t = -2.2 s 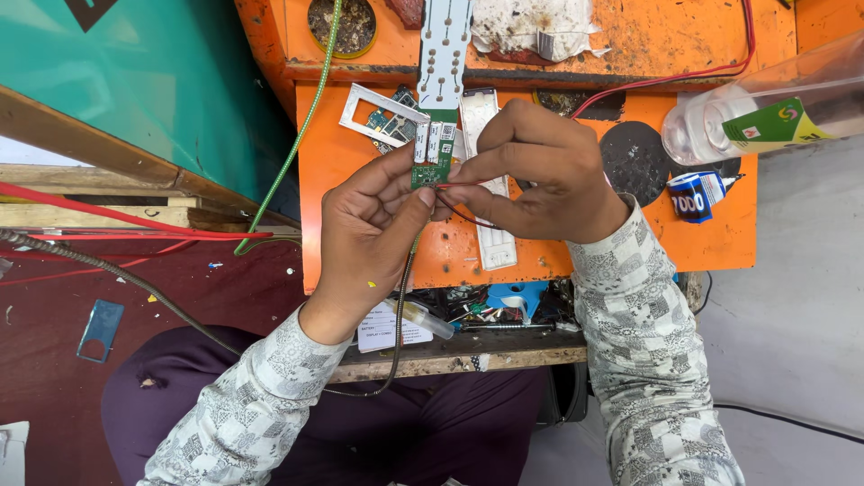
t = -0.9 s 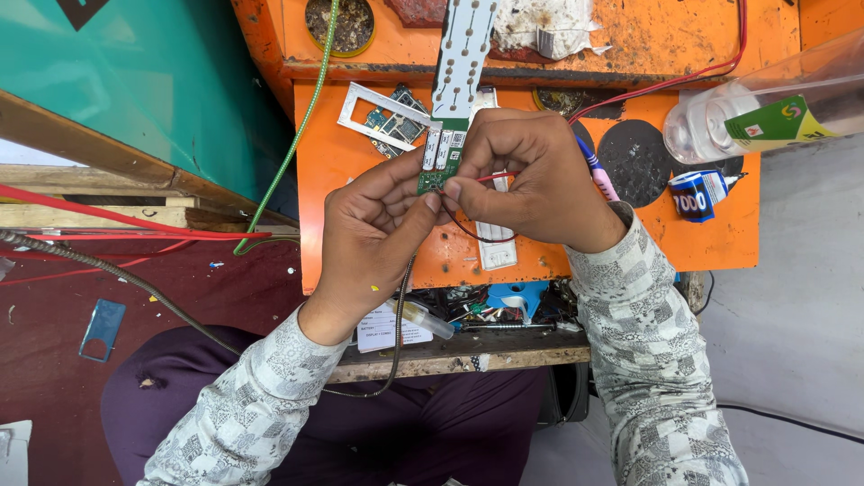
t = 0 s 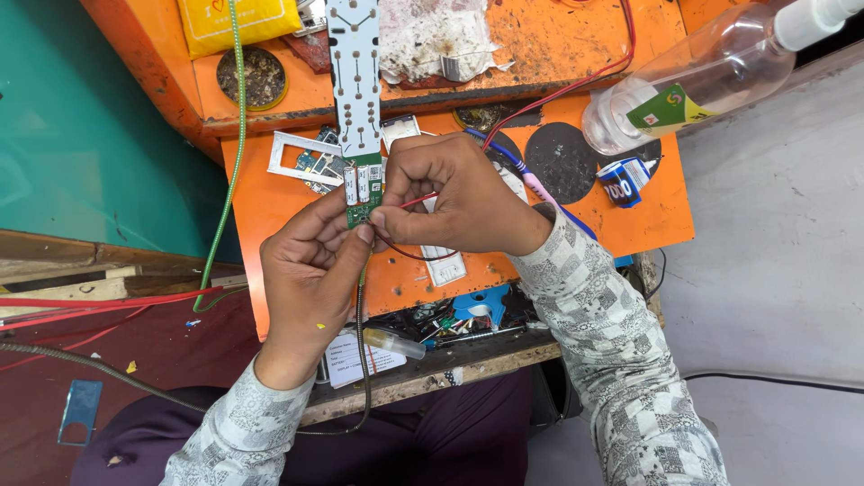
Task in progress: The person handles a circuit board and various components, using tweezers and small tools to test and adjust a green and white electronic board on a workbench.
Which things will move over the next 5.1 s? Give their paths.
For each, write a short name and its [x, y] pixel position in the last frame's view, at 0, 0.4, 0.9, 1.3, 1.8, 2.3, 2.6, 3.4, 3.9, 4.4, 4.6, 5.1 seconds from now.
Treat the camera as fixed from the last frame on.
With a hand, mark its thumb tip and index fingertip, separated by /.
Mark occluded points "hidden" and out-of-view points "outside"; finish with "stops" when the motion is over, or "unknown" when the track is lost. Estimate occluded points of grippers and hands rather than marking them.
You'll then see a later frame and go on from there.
long green and white circuit board: [358, 115] [382, 112] [385, 116] [389, 118] [392, 124] [386, 122] [375, 116] [333, 98] [345, 96] [351, 104] [333, 108] [342, 114]
red and black test lead wires: [419, 201] [437, 202] [425, 256] [425, 258] [429, 261] [424, 266] [428, 265] [428, 185] [426, 185] [427, 190] [423, 199] [422, 210]
braided charging cable: [365, 367] [369, 364] [370, 367] [369, 367] [371, 372] [372, 373] [370, 370] [364, 357] [361, 358] [373, 355] [403, 353] [400, 352]
left hand: [369, 228]/[366, 185] [387, 224]/[373, 174] [392, 227]/[373, 178] [393, 229]/[374, 180] [393, 233]/[374, 184] [387, 231]/[370, 182] [382, 227]/[365, 178] [359, 212]/[354, 166] [355, 215]/[352, 170] [375, 218]/[356, 166] [371, 219]/[358, 168] [377, 223]/[364, 176]
right hand: [380, 221]/[405, 217] [392, 211]/[419, 213] [393, 210]/[428, 226] [391, 212]/[431, 228] [393, 213]/[433, 231] [389, 213]/[425, 231] [396, 198]/[442, 211] [400, 247]/[408, 221] [402, 241]/[407, 222] [403, 243]/[419, 227] [402, 251]/[423, 235] [400, 268]/[433, 247]

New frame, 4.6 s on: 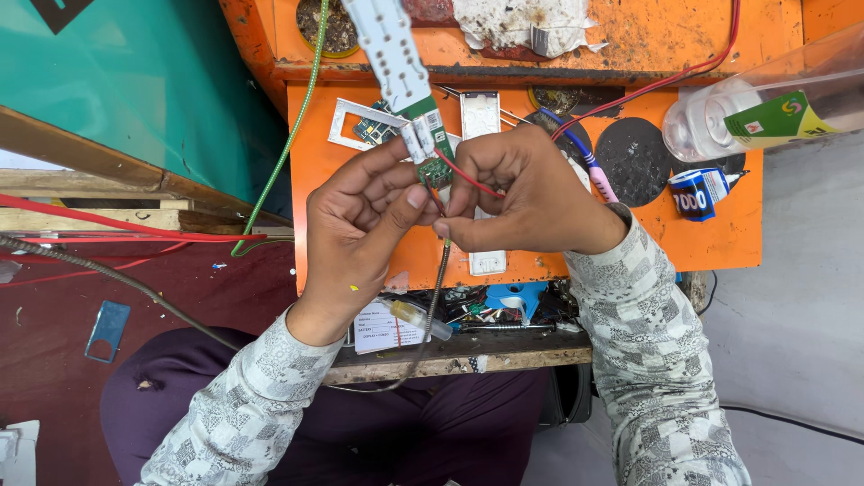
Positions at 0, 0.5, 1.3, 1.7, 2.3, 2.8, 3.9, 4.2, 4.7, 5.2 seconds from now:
long green and white circuit board: [400, 70] [408, 78] [411, 76] [400, 78] [396, 83] [392, 86] [353, 83] [367, 84] [360, 77] [366, 75]
red and black test lead wires: [475, 181] [473, 193] [483, 140] [464, 209] [445, 203] [447, 193] [602, 88] [524, 120] [524, 126] [552, 165]
metal tweezers: [513, 117] [513, 117] [513, 117] [513, 117] [513, 117] [513, 117] [513, 117] [528, 129] [509, 113] [499, 151]
braided charging cable: [428, 335] [426, 334] [421, 334] [421, 332] [424, 332] [425, 332] [421, 334] [413, 337] [406, 331] [407, 331]
white plastic front frame: [390, 132] [390, 132] [390, 132] [390, 132] [390, 132] [390, 132] [413, 139] [418, 140] [413, 142] [410, 138]
left hand: [418, 193]/[413, 139] [424, 198]/[418, 147] [419, 197]/[416, 145] [411, 189]/[412, 153] [411, 192]/[409, 156] [414, 194]/[407, 157] [393, 186]/[393, 138] [391, 187]/[398, 143] [399, 196]/[395, 137] [428, 188]/[406, 137]
right hand: [444, 232]/[469, 219] [439, 248]/[477, 233] [473, 161]/[469, 157] [465, 204]/[513, 212] [446, 205]/[501, 221] [449, 188]/[488, 227] [559, 90]/[555, 89] [506, 125]/[512, 108] [516, 132]/[525, 111] [526, 163]/[527, 140]

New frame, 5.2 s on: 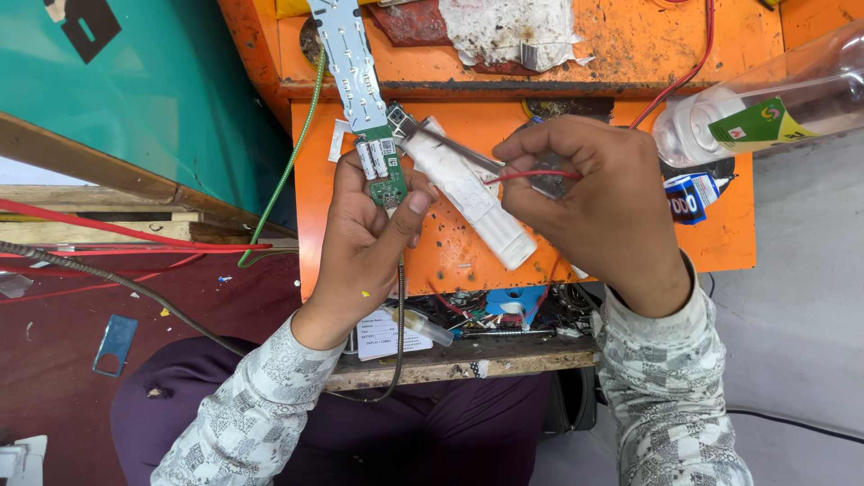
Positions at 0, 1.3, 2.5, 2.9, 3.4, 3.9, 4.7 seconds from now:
long green and white circuit board: [359, 94] [370, 107] [387, 119] [404, 128] [414, 136] [425, 141] [404, 143]
red and black test lead wires: [537, 174] [488, 186] [489, 162] [495, 159] [496, 172] [499, 170] [567, 163]
metal tweezers: [486, 162] [396, 164] [417, 175] [433, 186] [437, 194] [443, 198] [494, 180]
braided charging cable: [401, 337] [386, 346] [384, 352] [383, 356] [381, 359] [380, 361] [382, 354]
left hand: [419, 199]/[399, 151] [417, 206]/[425, 190] [403, 201]/[427, 212] [415, 215]/[442, 212] [421, 219]/[440, 217] [427, 228]/[447, 229] [419, 217]/[445, 205]
right hand: [512, 173]/[512, 151] [444, 214]/[458, 196] [453, 180]/[466, 167] [455, 163]/[486, 145] [451, 169]/[473, 152] [462, 164]/[486, 147] [467, 200]/[465, 189]

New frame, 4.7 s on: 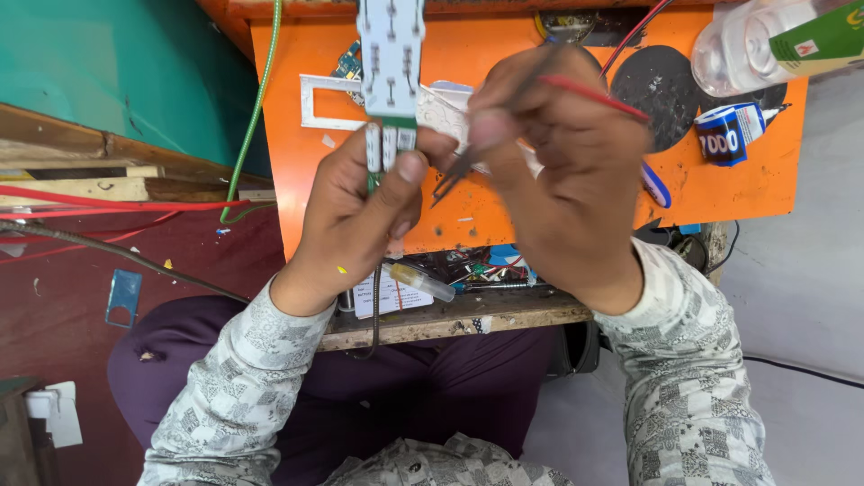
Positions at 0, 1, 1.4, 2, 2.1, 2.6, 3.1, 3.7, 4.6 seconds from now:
long green and white circuit board: [391, 74] [533, 172] [425, 101] [382, 63] [385, 63] [420, 49] [432, 51] [427, 51] [434, 61]
red and black test lead wires: [591, 94] [814, 179] [557, 216] [819, 185] [820, 224] [653, 242] [674, 190] [706, 169] [675, 134]
metal tweezers: [499, 119] hidden hidden [766, 205] [751, 256] [603, 255] [648, 199] [676, 171] hidden
braided charging cable: [377, 317] [240, 296] [385, 331] [387, 311] [386, 311] [416, 313] stops
left hand: [412, 165]/[442, 150] [490, 276]/[504, 282] [434, 224]/[454, 222] [375, 175]/[432, 117] [382, 176]/[438, 114] [426, 167]/[439, 110] [412, 157]/[445, 107] [412, 189]/[430, 92] [415, 174]/[440, 108]
right hand: [466, 144]/[464, 130] [718, 460]/[744, 404] [470, 289]/[485, 238] [615, 201]/[623, 173] [605, 226]/[619, 197] [528, 211]/[533, 208] [591, 243]/[566, 184] [605, 158]/[600, 148] [591, 130]/[582, 147]

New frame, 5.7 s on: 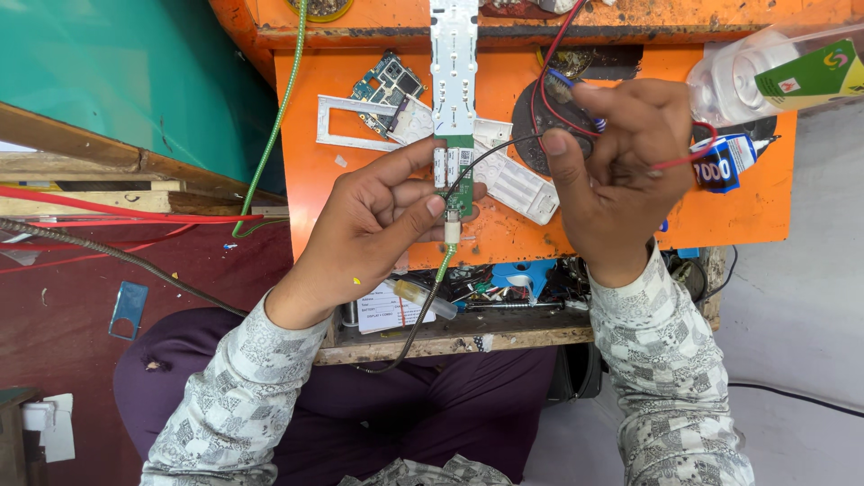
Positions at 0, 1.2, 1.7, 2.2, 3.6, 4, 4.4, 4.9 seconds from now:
long green and white circuit board: [454, 100] [424, 85] [432, 85] [417, 82] [418, 79] [415, 78] [400, 75] [405, 78]
red and black test lead wires: [567, 124] [556, 137] [556, 140] [555, 151] [556, 133] stops
metal tweezers: hidden [572, 219] [555, 228] [529, 233] [511, 263] [505, 266] [484, 274] [499, 271]
braided charging cable: [413, 333] [423, 326] [423, 327] [426, 325] [426, 326] [427, 327] stops
left hand: [440, 204]/[451, 139] [434, 182]/[440, 127] [439, 186]/[443, 131] [430, 187]/[433, 136] [435, 183]/[429, 128] [434, 182]/[429, 134] stops
right hand: [556, 136]/[588, 106] [491, 210]/[512, 194] [482, 213]/[505, 199] [469, 217]/[482, 206] [457, 225]/[482, 218] [450, 221]/[475, 218] [439, 224]/[467, 221] [449, 229]/[472, 213]

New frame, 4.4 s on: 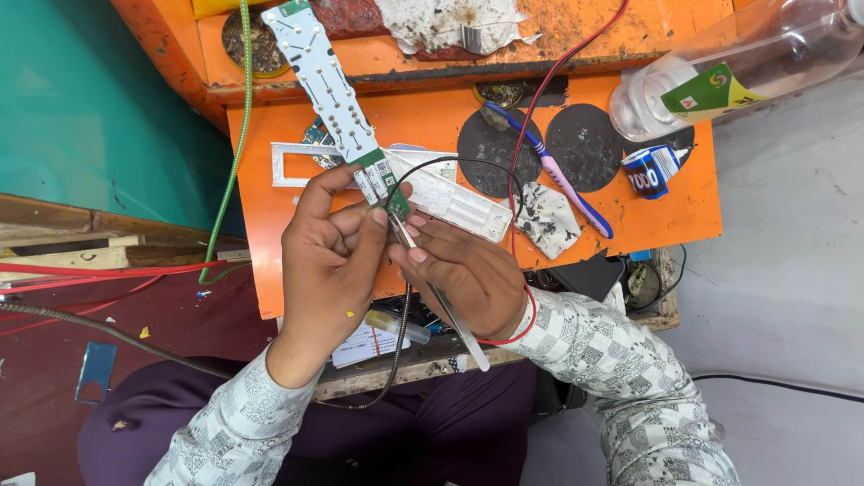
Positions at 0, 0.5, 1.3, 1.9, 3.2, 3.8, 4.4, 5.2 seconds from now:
long green and white circuit board: [344, 119] [349, 121] [345, 119] [343, 123] [392, 135] [390, 133] [384, 132] [379, 127]
red and black test lead wires: [494, 165] [496, 163] [493, 161] [493, 168] [519, 237] [520, 271] [507, 285] [505, 290]
metal tweezers: [441, 297] [455, 293] [451, 288] [452, 291] [502, 281] [483, 292] [466, 296] [461, 299]
left hand: [381, 211]/[370, 171] [384, 215]/[374, 171] [383, 213]/[370, 171] [383, 216]/[370, 171] [410, 241]/[396, 176] [404, 240]/[390, 175] [390, 230]/[389, 174] [386, 228]/[383, 165]
right hand: [396, 253]/[419, 248] [406, 257]/[422, 241] [399, 252]/[423, 241] [401, 256]/[418, 240] [450, 232]/[457, 217] [432, 256]/[437, 242] [417, 259]/[422, 251] [414, 261]/[418, 251]

